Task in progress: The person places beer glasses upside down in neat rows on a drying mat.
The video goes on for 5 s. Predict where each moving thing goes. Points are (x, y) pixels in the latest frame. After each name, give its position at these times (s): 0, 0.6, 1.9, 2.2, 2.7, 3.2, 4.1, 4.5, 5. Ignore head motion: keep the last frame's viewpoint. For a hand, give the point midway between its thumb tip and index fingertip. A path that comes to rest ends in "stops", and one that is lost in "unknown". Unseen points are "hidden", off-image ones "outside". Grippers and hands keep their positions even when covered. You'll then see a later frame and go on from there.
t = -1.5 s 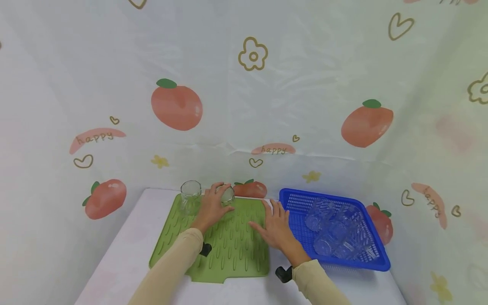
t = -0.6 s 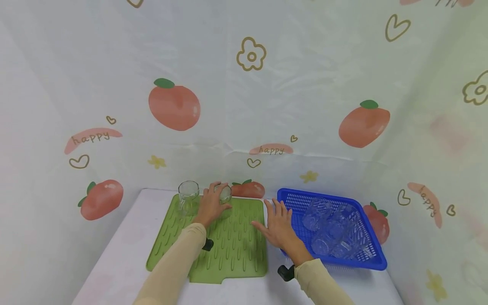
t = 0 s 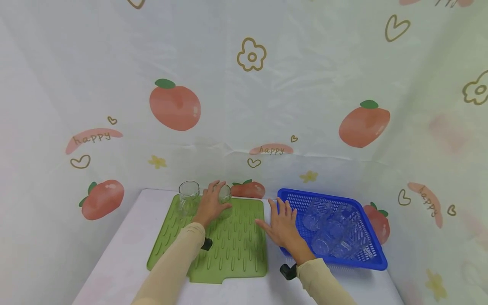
left hand: (226, 195) (228, 194) (207, 201) (199, 201) (185, 208) (178, 213) (177, 227) stops
right hand: (261, 210) (268, 210) (295, 211) (301, 211) (308, 213) (314, 215) (318, 221) (321, 225) (323, 229)

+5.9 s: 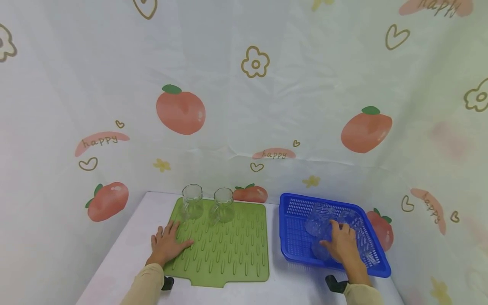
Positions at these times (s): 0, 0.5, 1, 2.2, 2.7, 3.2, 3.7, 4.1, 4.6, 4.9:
clear glass beer mug: (329, 240) (327, 236) (322, 230) (306, 222) (299, 220) (292, 217) (284, 215) (278, 214) (268, 214) (262, 212)
right hand: (327, 233) (326, 229) (323, 222) (313, 212) (306, 211) (302, 209) (294, 208) (290, 207) (281, 207) (275, 205)

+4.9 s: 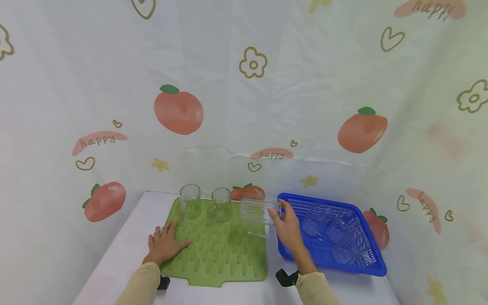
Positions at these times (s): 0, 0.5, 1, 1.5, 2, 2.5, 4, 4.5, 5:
clear glass beer mug: (260, 212) (250, 213) (246, 215) (242, 219) (240, 220) (237, 219) (237, 218) (238, 216) (239, 214)
left hand: (180, 232) (179, 232) (175, 229) (172, 218) (180, 203) (204, 197) (229, 205) (232, 206) (233, 207)
right hand: (273, 204) (263, 207) (258, 210) (255, 213) (253, 213) (250, 212) (248, 211) (249, 210) (252, 210)

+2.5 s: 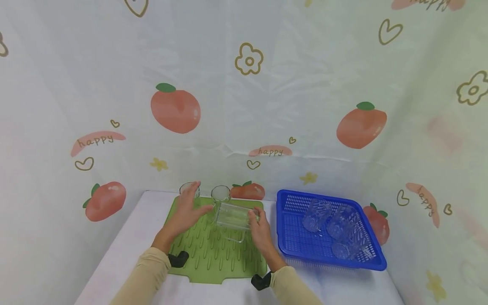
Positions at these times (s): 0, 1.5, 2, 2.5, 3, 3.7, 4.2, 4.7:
clear glass beer mug: (236, 217) (236, 216) (238, 214) (238, 211) (237, 210) (238, 208) (243, 204) (248, 203)
left hand: (203, 195) (228, 203) (231, 204) (232, 205) (232, 204) (238, 202) (249, 204) (255, 201)
right hand: (250, 210) (247, 208) (249, 207) (251, 208) (256, 207) (264, 210) (268, 209) (276, 207)

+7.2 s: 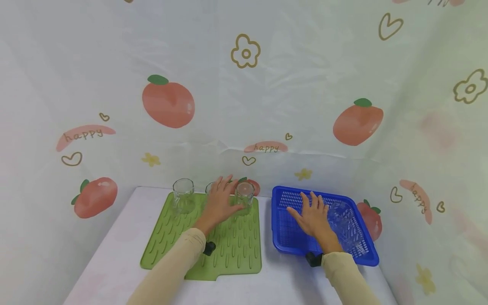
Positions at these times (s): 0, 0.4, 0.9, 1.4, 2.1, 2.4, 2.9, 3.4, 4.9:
clear glass beer mug: (312, 212) (312, 212) (312, 212) (312, 212) (312, 212) (312, 212) (311, 211) (310, 211) (303, 206)
left hand: (238, 194) (223, 198) (201, 202) (176, 209) (166, 227) (166, 230) stops

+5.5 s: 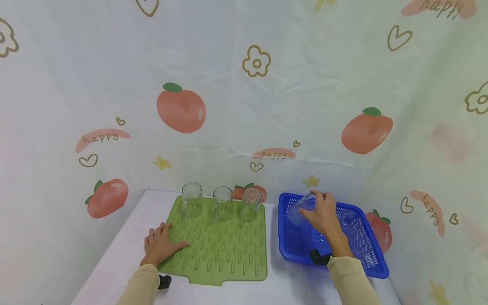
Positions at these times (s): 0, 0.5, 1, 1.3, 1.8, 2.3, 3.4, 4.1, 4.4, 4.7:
clear glass beer mug: (303, 209) (295, 208) (285, 209) (280, 209) (268, 209) (258, 210) (234, 218) (223, 223) (222, 226) (221, 227)
right hand: (305, 201) (301, 198) (295, 197) (291, 195) (282, 197) (272, 199) (248, 208) (239, 214) (237, 217) (235, 219)

